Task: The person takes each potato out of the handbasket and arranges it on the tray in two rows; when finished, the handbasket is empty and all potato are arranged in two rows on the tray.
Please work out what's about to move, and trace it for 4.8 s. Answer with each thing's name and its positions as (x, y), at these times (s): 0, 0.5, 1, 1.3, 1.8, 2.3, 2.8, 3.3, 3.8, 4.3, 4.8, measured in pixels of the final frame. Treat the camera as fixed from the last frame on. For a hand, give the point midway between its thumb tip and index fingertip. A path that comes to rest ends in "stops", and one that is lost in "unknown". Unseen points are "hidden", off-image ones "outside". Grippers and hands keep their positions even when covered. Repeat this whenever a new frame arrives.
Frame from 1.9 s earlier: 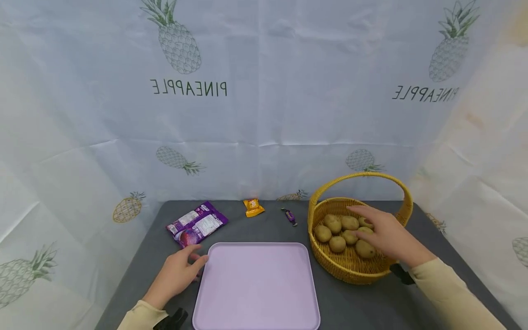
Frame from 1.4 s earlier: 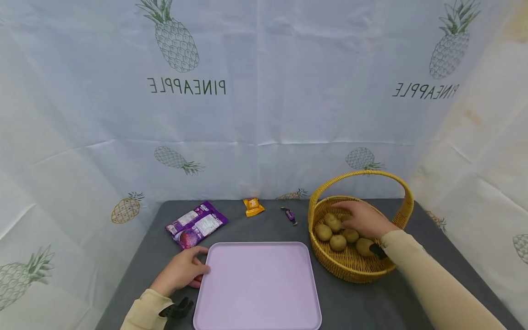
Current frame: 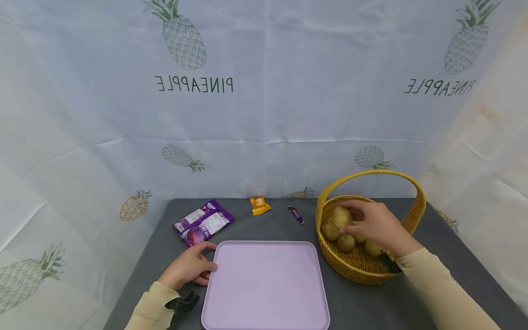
yellow-brown potato: (342, 217) (291, 249) (231, 253) (224, 261) stops
right hand: (341, 220) (290, 253) (228, 258) (220, 265) (219, 266) (219, 265) (220, 264) (238, 259) (345, 248) (378, 250) (376, 249)

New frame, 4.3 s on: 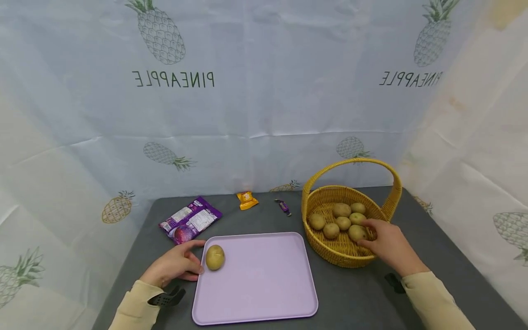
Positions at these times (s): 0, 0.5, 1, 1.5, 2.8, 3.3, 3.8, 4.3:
yellow potato with a dark spot: (358, 234) (357, 233) (354, 235) (344, 229) (242, 255) stops
right hand: (362, 237) (360, 236) (357, 238) (345, 233) (239, 260) stops

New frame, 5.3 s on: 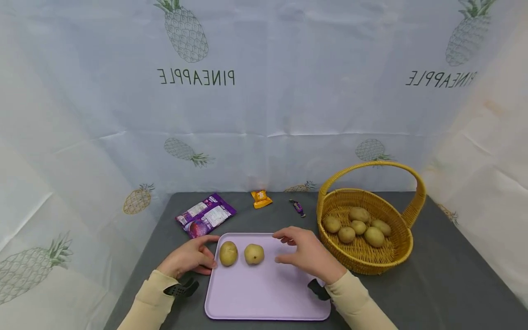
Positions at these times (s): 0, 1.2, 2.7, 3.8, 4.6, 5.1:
round brownish potato: (359, 214) (358, 214) (340, 212) (280, 249) stops
right hand: (274, 250) (360, 212) (341, 213) (278, 252) stops

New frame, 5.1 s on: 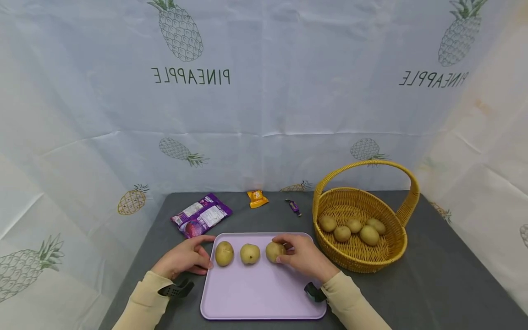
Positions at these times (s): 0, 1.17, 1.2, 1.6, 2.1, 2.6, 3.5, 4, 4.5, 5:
pale yellow oval potato: (369, 235) (369, 235) (369, 235) (369, 235) (369, 235) (369, 234) (370, 240) (348, 231) (305, 244) (302, 251)
right hand: (274, 254) (275, 251) (275, 251) (289, 245) (371, 231) (369, 236) (369, 240) (347, 231) (303, 248) (299, 254)

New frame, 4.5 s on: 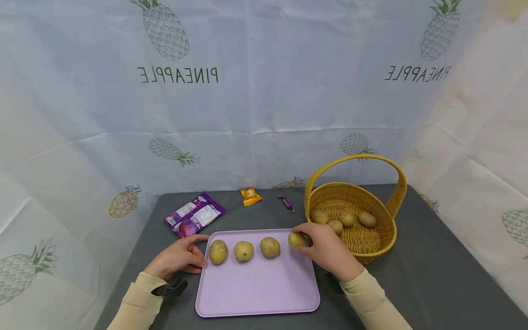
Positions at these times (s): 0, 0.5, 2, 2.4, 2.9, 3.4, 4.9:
oblong yellow-brown potato: (366, 219) (366, 219) (366, 219) (366, 219) (367, 219) (367, 218) (344, 221)
right hand: (296, 243) (292, 249) (292, 249) (289, 248) (346, 226) (369, 223) (345, 224)

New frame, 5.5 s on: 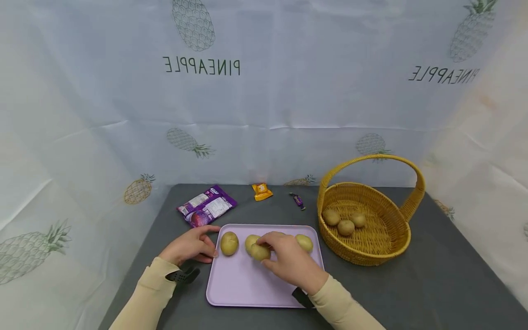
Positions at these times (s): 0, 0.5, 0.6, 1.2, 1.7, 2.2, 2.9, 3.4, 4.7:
oblong yellow-brown potato: (261, 252) (230, 269) (229, 270) (226, 276) stops
right hand: (260, 256) (229, 271) (229, 273) (225, 278) (224, 278) (223, 278) (225, 276) (304, 242) (332, 218)

